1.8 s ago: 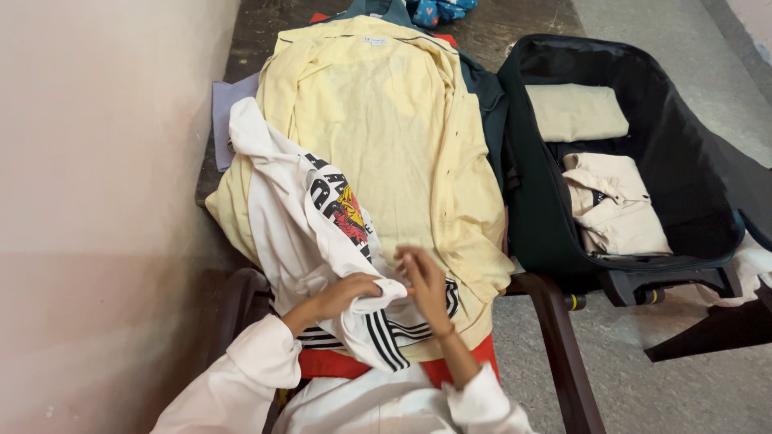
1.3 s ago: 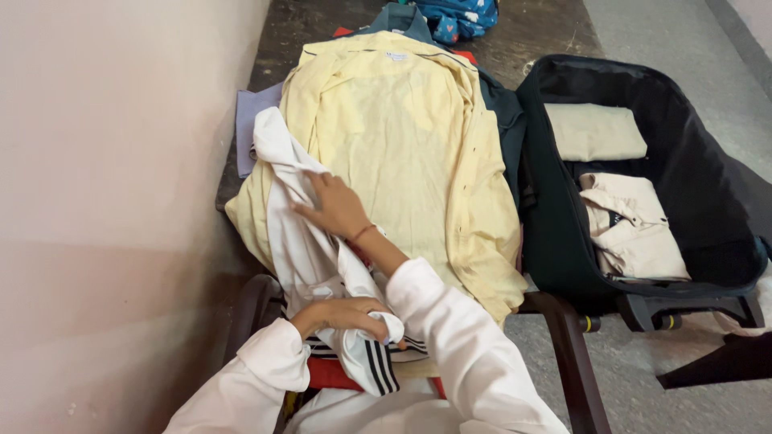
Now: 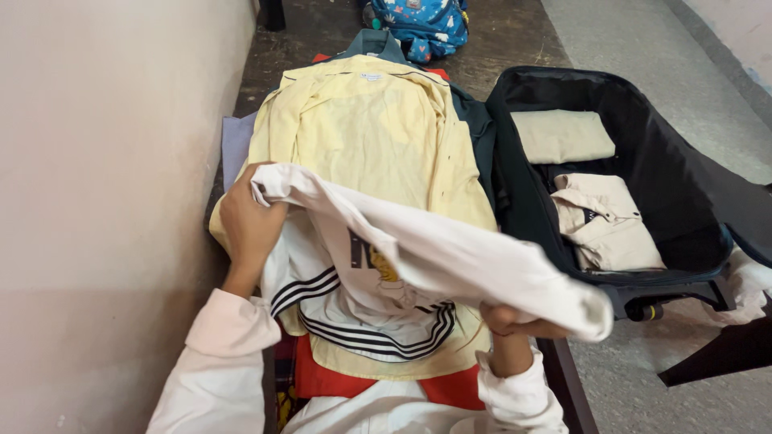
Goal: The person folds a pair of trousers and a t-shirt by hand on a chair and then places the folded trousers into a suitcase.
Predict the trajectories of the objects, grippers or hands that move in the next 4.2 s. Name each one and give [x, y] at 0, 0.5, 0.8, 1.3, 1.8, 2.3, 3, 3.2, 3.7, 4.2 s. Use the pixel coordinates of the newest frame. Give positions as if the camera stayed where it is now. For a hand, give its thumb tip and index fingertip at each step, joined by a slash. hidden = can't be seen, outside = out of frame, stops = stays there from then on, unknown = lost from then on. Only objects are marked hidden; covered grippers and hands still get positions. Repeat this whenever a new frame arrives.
white graphic t-shirt with black striped trim: [392, 256] [396, 296] [382, 304] [350, 306] [360, 310] [355, 158] [353, 165] stops
left hand: [285, 192]/[273, 168] [314, 288]/[285, 298] [294, 257]/[330, 273] [236, 261]/[270, 269] [254, 236]/[274, 246] [279, 105]/[276, 111] [324, 250]/[293, 226] [322, 249]/[270, 237] [332, 275]/[322, 277] [308, 256]/[313, 259]
right hand: [547, 270]/[540, 250] [461, 308]/[467, 302] [466, 346]/[480, 321] [440, 335]/[452, 311] [452, 301]/[465, 279] [436, 144]/[437, 123] [397, 226]/[415, 216] [383, 261]/[403, 232] [400, 252]/[413, 246] [416, 243]/[417, 248]

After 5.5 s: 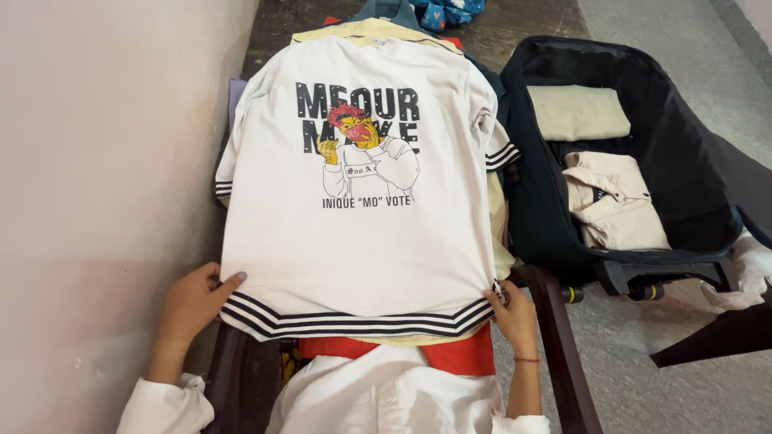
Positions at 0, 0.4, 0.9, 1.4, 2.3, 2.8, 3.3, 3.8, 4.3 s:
white graphic t-shirt with black striped trim: [362, 187] [351, 196] [357, 200] [357, 200] [355, 208] [356, 203] [355, 199] [349, 204] [355, 202]
left hand: [242, 276]/[228, 287] [210, 307]/[185, 291] [352, 287]/[356, 255] [347, 296]/[353, 263] [348, 299]/[354, 265] [349, 299]/[354, 266] [348, 299]/[353, 264] [352, 248]/[350, 239] [382, 157]/[370, 152]
right hand: [486, 291]/[496, 285] [483, 316]/[494, 304] [434, 282]/[440, 271] [438, 280]/[441, 274] [521, 138]/[521, 142] [499, 43]/[503, 43] [461, 126]/[462, 92] [486, 158]/[484, 149] [461, 178]/[477, 166]

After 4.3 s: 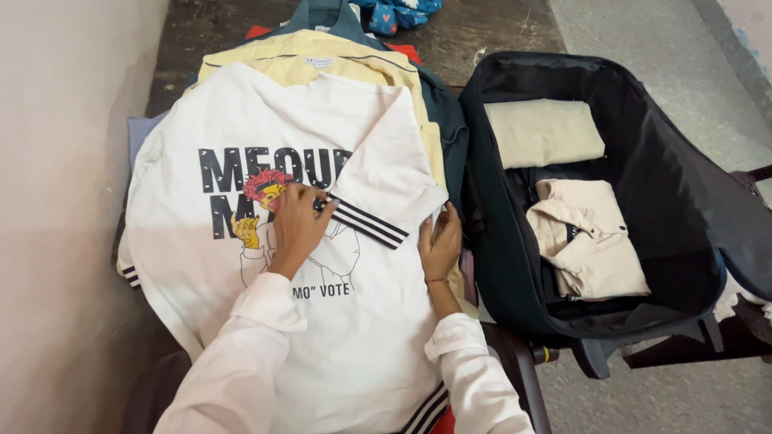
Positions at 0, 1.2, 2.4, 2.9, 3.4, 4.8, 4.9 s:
left hand: [334, 205]/[320, 197] [305, 294]/[302, 284] stops
right hand: [430, 221]/[448, 206] [386, 138]/[384, 125] [368, 161]/[388, 129] [357, 249]/[358, 220] [367, 173]/[379, 148] [345, 140]/[346, 132] [348, 130]/[350, 117]

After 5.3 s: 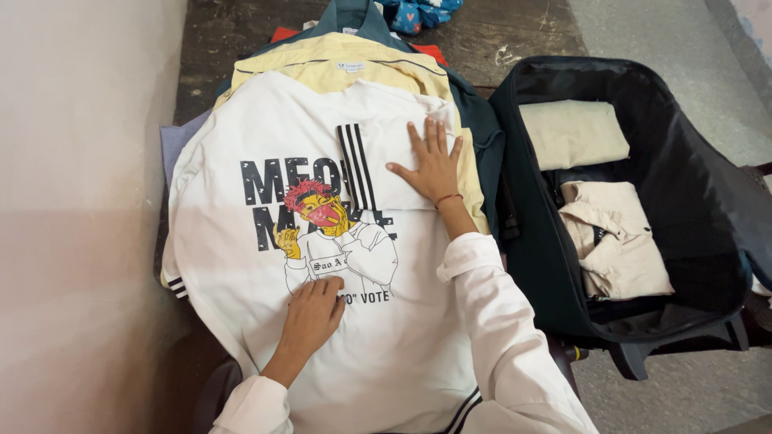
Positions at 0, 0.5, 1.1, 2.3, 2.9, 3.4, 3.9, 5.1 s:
white graphic t-shirt with black striped trim: [332, 256] [332, 255] [330, 256] [349, 246] [343, 276] [344, 269] hidden [344, 261]
left hand: [342, 299]/[339, 288] [342, 298]/[340, 286] [340, 297]/[338, 286] [208, 260]/[200, 257] [160, 249]/[141, 244] [44, 135]/[27, 99] unknown
right hand: [389, 164]/[412, 123] [344, 182]/[371, 138] [385, 203]/[395, 170] [420, 327]/[430, 301] [419, 326]/[429, 299] [421, 326]/[431, 299] [421, 327]/[431, 301] [399, 233]/[400, 231]

